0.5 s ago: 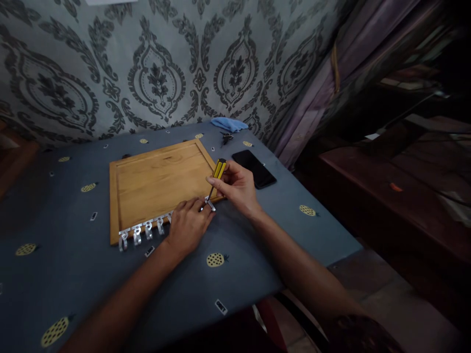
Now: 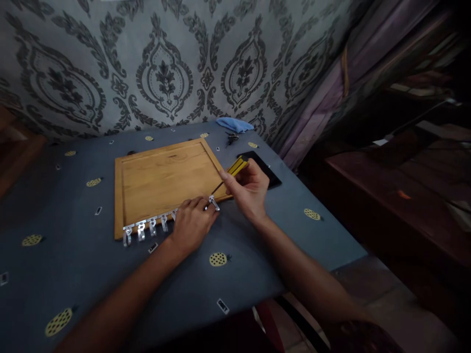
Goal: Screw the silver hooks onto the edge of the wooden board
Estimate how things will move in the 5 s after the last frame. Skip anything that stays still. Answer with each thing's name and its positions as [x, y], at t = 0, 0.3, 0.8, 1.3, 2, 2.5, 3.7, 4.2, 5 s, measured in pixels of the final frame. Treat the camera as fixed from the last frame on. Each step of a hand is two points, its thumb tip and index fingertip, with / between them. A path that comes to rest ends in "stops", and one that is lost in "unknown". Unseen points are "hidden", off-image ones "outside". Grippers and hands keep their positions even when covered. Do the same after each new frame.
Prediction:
yellow and black screwdriver: [231, 174] [225, 176] [223, 177] [223, 178] [224, 175] [221, 175] stops
left hand: [216, 211]/[213, 207] [215, 210]/[213, 207] [215, 210]/[213, 206] [216, 211]/[213, 208] [215, 211]/[213, 207] [216, 211]/[213, 207] [215, 211]/[213, 207] [213, 212]/[211, 207] [223, 157]/[224, 146]
right hand: [214, 171]/[231, 175] [210, 174]/[228, 177] [207, 177]/[227, 179] [209, 180]/[216, 181] [208, 183]/[217, 178] [210, 185]/[213, 181] [203, 184]/[220, 182] stops

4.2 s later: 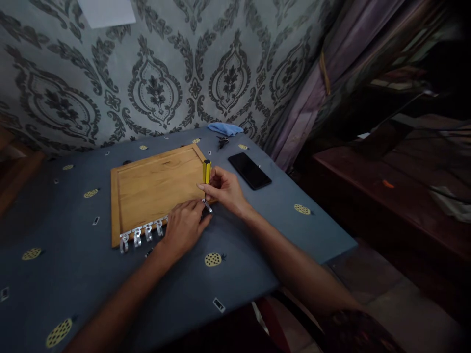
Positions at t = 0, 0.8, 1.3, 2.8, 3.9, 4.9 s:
left hand: [206, 214]/[205, 210] [209, 161]/[210, 151] [206, 167]/[211, 163] [208, 173]/[211, 169] [208, 172]/[216, 164] [211, 175]/[219, 166]
right hand: [194, 187]/[210, 184] [195, 186]/[209, 183] [205, 204]/[214, 206] [203, 210]/[211, 215] stops

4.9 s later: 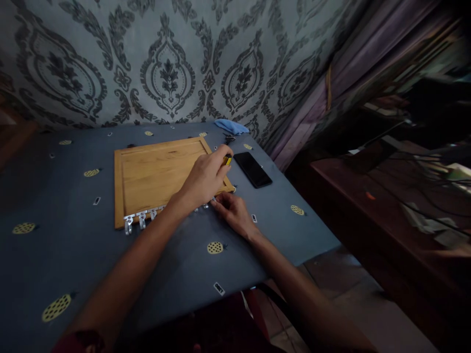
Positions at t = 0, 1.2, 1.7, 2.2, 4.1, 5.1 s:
yellow and black screwdriver: [224, 168] [220, 174] [215, 172] [212, 172] [210, 169] [216, 172]
left hand: [225, 167]/[234, 159] [235, 149]/[235, 155] [238, 143]/[236, 152] [226, 137]/[222, 147] [222, 146]/[221, 145] [235, 156]/[237, 153]

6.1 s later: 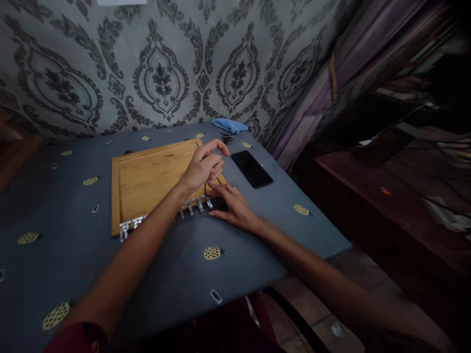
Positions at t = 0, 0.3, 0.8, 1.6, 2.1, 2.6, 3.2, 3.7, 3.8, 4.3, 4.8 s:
yellow and black screwdriver: [205, 175] [204, 173] [205, 168] [216, 161] [218, 166] [219, 169] [221, 170] [210, 174] [210, 176] [206, 174] [205, 173]
left hand: [224, 159]/[225, 155] [222, 155]/[218, 154] [219, 135]/[212, 150] [226, 130]/[218, 146] [232, 141]/[224, 154] [233, 143]/[225, 150] [243, 141]/[233, 158] [231, 140]/[226, 154] [230, 145]/[227, 156] [221, 139]/[219, 150] [224, 140]/[219, 155]
right hand: [205, 213]/[204, 183] [206, 210]/[205, 183] [207, 210]/[205, 186] [209, 210]/[205, 190] [208, 210]/[205, 190] [209, 210]/[205, 191] [208, 210]/[205, 192] [207, 210]/[207, 193] stops

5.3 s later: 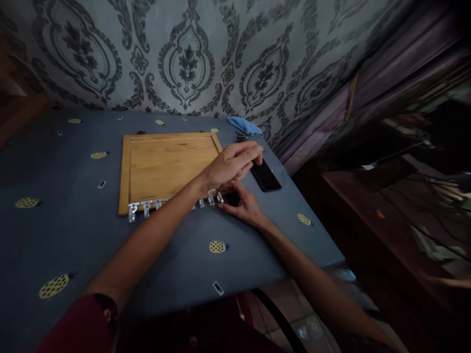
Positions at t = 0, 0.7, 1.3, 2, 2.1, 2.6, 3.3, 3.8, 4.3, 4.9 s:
left hand: [268, 139]/[255, 161] [278, 145]/[256, 164] [258, 131]/[245, 152] [263, 136]/[249, 155] [263, 136]/[250, 155] [252, 142]/[244, 151] [250, 153]/[242, 156] [238, 162]/[240, 153] [237, 165]/[239, 156] [232, 161]/[239, 154]

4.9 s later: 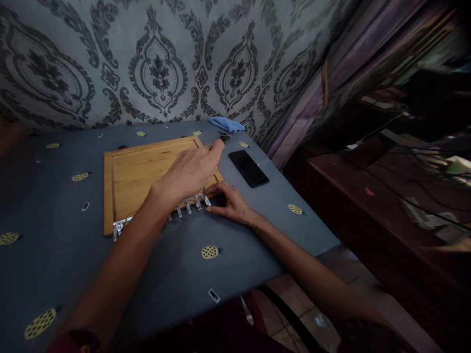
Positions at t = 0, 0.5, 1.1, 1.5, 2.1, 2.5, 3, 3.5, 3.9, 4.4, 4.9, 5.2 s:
left hand: [210, 164]/[217, 157] [208, 165]/[217, 164] [207, 161]/[216, 157] [210, 162]/[218, 157] [208, 165]/[216, 161] [207, 166]/[217, 162] [207, 166]/[219, 163] [205, 160]/[215, 157] [204, 163]/[213, 161] [208, 170]/[219, 166] [209, 172]/[224, 168] [209, 171]/[224, 169]

